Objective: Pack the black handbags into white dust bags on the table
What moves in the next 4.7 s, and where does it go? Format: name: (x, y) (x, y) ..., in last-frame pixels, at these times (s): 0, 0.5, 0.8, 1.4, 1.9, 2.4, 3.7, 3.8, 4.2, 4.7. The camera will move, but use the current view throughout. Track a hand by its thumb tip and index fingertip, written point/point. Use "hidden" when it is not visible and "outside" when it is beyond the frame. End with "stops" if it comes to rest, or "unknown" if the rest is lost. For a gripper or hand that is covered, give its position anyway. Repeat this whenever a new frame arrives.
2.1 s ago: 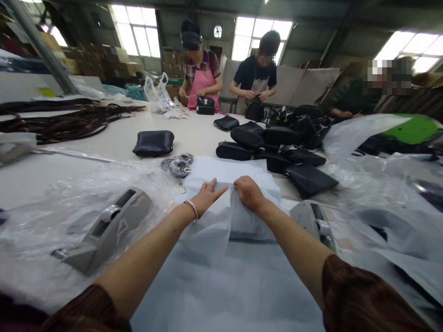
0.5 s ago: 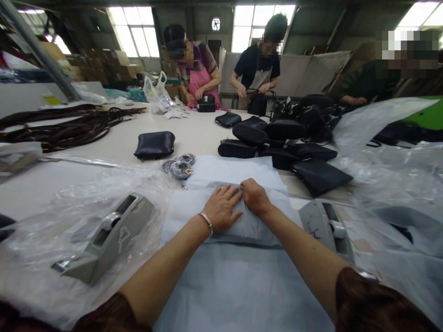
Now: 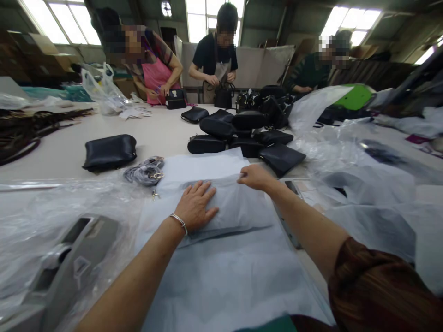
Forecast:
handbag wrapped in white dust bag: (223, 208) (221, 209) (221, 209) (225, 207) (214, 213) (209, 211) (223, 206) (225, 207) (221, 204) (224, 203)
left hand: (217, 209)/(216, 190) (221, 189)/(214, 180) (222, 189)/(212, 180) (221, 184)/(213, 181) (214, 178)/(212, 180) (212, 198)/(203, 178) (222, 199)/(216, 183) (222, 198)/(216, 182) stops
right hand: (239, 181)/(241, 181) (242, 180)/(243, 182) (245, 181)/(246, 183) (246, 181)/(247, 170) (210, 195)/(218, 177) (215, 193)/(220, 178) (241, 175)/(238, 175) (260, 170)/(255, 166) (321, 219)/(321, 225) (330, 231)/(331, 236)

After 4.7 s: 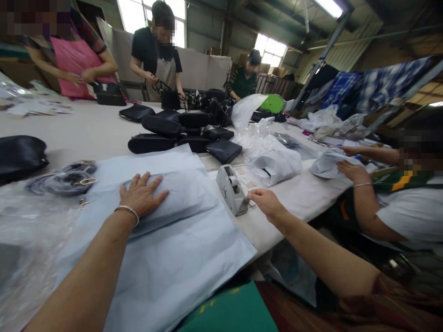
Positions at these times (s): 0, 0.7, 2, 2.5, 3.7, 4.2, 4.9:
handbag wrapped in white dust bag: (172, 196) (169, 198) (171, 204) (174, 204) (162, 207) (160, 209) (157, 207)
black leather handbag: hidden hidden (181, 161) (181, 161) (187, 161) outside outside
right hand: (248, 196)/(249, 200) (214, 207)/(211, 204) (162, 176)/(164, 174) (165, 176)/(167, 176) (178, 147)/(182, 145) (22, 153)/(16, 147) (162, 187)/(162, 176)

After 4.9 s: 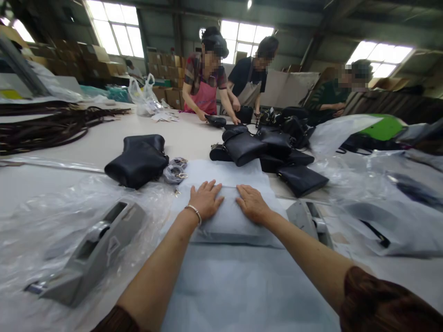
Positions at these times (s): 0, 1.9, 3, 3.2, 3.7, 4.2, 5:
left hand: (224, 198)/(222, 185) (212, 191)/(210, 182) (217, 190)/(213, 185) (219, 192)/(212, 184) stops
right hand: (236, 199)/(236, 187) (341, 279)/(350, 291) (225, 200)/(217, 190) (225, 201)/(217, 189) (230, 186)/(224, 179) (217, 192)/(217, 186) (237, 194)/(236, 181)

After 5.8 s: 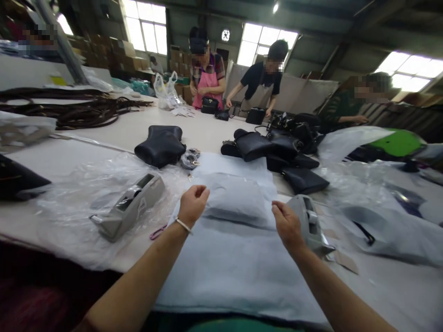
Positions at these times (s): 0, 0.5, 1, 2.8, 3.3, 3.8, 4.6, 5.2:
handbag wrapped in white dust bag: (237, 198) (236, 196) (236, 191) (401, 275) hidden hidden outside outside
left hand: (210, 190)/(207, 189) (214, 197)/(218, 205) (220, 192)/(222, 195) (253, 221)/(254, 216) (250, 219)/(252, 218) (257, 224)/(257, 223) (260, 225)/(260, 224) (267, 229)/(256, 226)
right hand: (272, 205)/(271, 203) (254, 211)/(248, 214) (251, 193)/(246, 194) outside unknown

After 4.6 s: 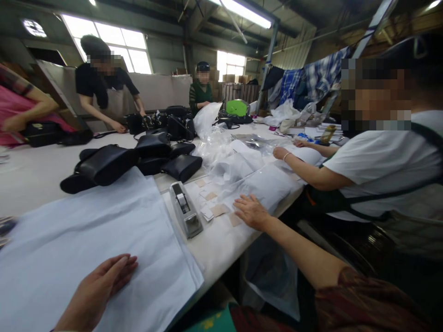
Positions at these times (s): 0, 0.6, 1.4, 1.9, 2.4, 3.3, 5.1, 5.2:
black leather handbag: (182, 167) (182, 167) (182, 167) (181, 169) (171, 159) (126, 234) hidden hidden
left hand: (126, 260)/(130, 258) (115, 269)/(116, 269) (92, 290)/(93, 289) (90, 291)/(98, 292) (92, 292)/(102, 291) unknown
right hand: (235, 213)/(232, 207) (231, 213)/(227, 206) (184, 166)/(189, 171) (183, 167)/(187, 173) (177, 157)/(174, 161) (113, 236)/(96, 281) (192, 149)/(191, 149) (194, 153)/(192, 153)

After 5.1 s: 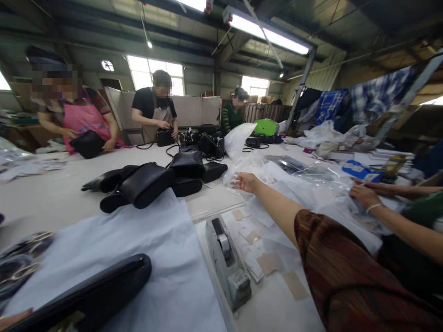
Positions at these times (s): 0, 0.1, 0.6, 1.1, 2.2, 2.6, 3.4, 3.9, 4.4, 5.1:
small white protective sheet: hidden hidden hidden (245, 168) outside outside outside outside outside outside
right hand: (234, 173)/(232, 173) (234, 177)/(233, 176) (257, 181)/(257, 180) (257, 173)/(260, 172) (96, 322)/(91, 314) (93, 323)/(96, 302) (132, 321)/(129, 328) outside/(110, 330) outside (107, 325)/(107, 330)

